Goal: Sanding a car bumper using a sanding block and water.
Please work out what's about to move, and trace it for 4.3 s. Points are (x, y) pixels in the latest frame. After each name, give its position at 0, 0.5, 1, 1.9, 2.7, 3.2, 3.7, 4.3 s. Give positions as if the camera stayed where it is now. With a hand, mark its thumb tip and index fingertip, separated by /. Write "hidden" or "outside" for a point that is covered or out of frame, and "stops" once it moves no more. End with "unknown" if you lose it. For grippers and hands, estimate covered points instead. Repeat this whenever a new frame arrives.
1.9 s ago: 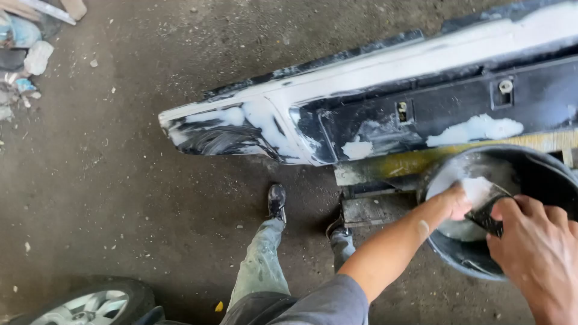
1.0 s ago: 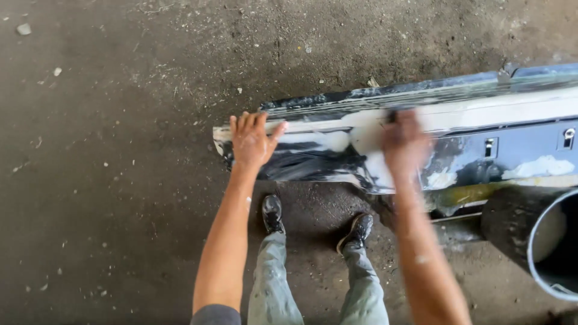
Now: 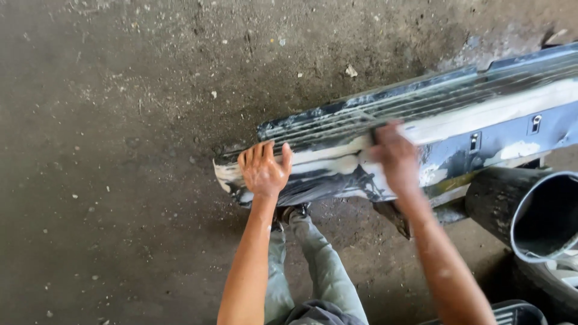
black sanding block with sandpaper: (385, 135) (451, 107) (356, 148) (364, 167) (395, 173) (388, 167) (373, 160) (412, 173)
right hand: (378, 140)/(376, 130) (426, 119)/(438, 106) (343, 153)/(360, 144) (349, 171)/(369, 164) (382, 177)/(393, 168) (375, 166)/(388, 165) (358, 172)/(376, 161) (390, 167)/(400, 162)

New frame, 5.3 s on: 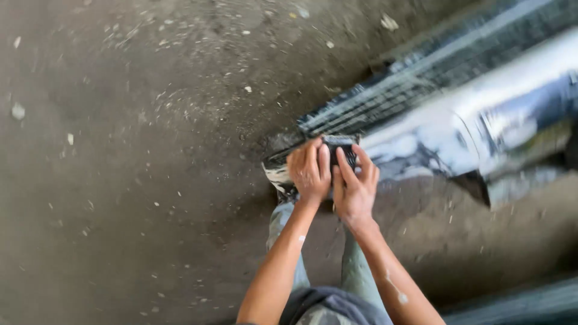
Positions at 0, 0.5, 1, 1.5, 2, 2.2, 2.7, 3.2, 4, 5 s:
black sanding block with sandpaper: (340, 152) (311, 173) (270, 177) (264, 170) (274, 182) (276, 176) (275, 178) (266, 158) (266, 173) (262, 165)
left hand: (323, 148)/(319, 138) (332, 178)/(305, 172) (267, 169)/(260, 160) (266, 167)/(261, 163) (275, 176)/(270, 171) (277, 169)/(276, 167) (276, 174)/(272, 168) (266, 153)/(263, 150) (275, 167)/(263, 164) (271, 159)/(257, 155)
right hand: (338, 166)/(343, 147) (333, 113)/(327, 109) (330, 111)/(339, 119) (311, 119)/(329, 118) (323, 114)/(333, 119) (323, 118)/(335, 122) (330, 111)/(342, 123) (323, 117)/(335, 125) (325, 115)/(337, 126) (317, 117)/(330, 124)

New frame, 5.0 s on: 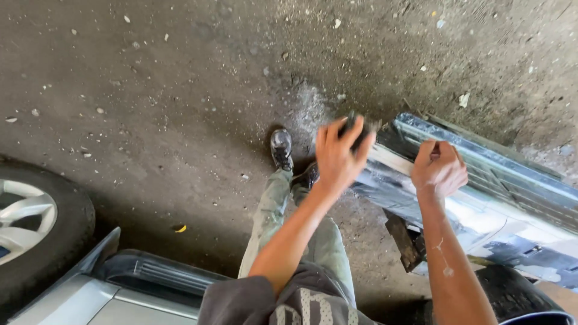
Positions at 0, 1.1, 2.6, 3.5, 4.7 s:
black sanding block with sandpaper: (356, 132) (356, 125) (352, 142) (338, 157) (348, 158)
left hand: (373, 137)/(361, 119) (371, 128)/(359, 113) (370, 145)/(359, 130) (351, 155)/(336, 145) (367, 159)/(348, 146)

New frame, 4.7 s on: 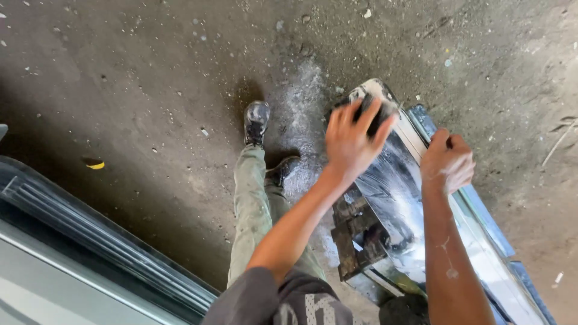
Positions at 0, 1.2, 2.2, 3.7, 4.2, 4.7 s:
black sanding block with sandpaper: (371, 116) (369, 111) (380, 95) (358, 133) (380, 100) (377, 154)
left hand: (393, 122)/(377, 101) (392, 110)/(367, 91) (398, 97)/(376, 77) (375, 133)/(352, 118) (399, 116)/(373, 98) (394, 154)/(372, 135)

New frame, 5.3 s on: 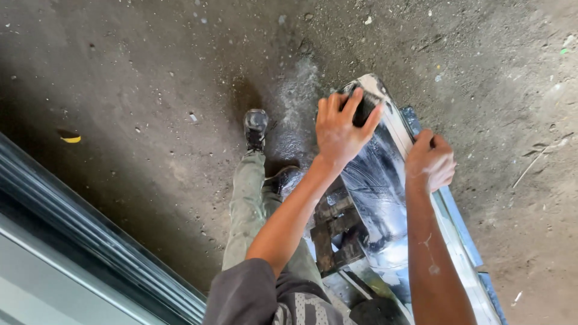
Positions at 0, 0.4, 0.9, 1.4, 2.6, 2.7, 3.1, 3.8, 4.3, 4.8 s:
black sanding block with sandpaper: (362, 107) (358, 102) (346, 100) (345, 88) (342, 71) (347, 72) (340, 83) (332, 80) (340, 66) (358, 72)
left hand: (380, 109)/(359, 92) (377, 108)/(356, 87) (363, 101)/(342, 89) (364, 80)/(342, 81) (357, 49)/(355, 69) (360, 50)/(360, 73) (360, 68)/(355, 89) (350, 77)/(346, 87) (364, 58)/(346, 69) (381, 67)/(362, 79)

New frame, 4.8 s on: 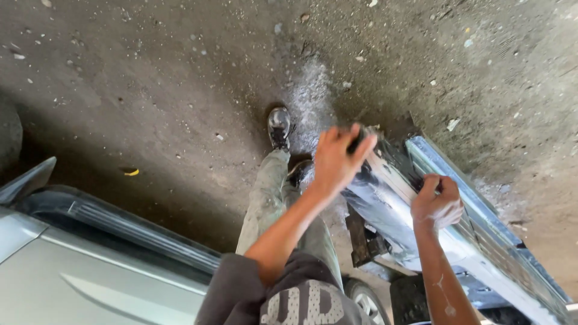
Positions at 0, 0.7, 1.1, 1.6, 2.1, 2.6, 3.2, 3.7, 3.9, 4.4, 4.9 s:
black sanding block with sandpaper: (356, 141) (351, 131) (351, 136) (355, 173) (358, 151) (373, 194) (400, 212) (421, 223) (392, 191) (423, 234) (402, 225)
left hand: (376, 142)/(362, 139) (366, 128)/(351, 124) (368, 135)/(354, 132) (374, 174)/(353, 152) (375, 162)/(357, 145) (397, 198)/(390, 179) (426, 221)/(415, 204) (439, 228)/(424, 213) (417, 199)/(397, 186) (442, 240)/(426, 226) (417, 227)/(411, 216)
right hand: (436, 180)/(426, 183) (433, 180)/(425, 181) (434, 179)/(427, 181) (433, 177)/(429, 181) (432, 183)/(428, 187) (434, 176)/(429, 186) (475, 237)/(469, 234) stops

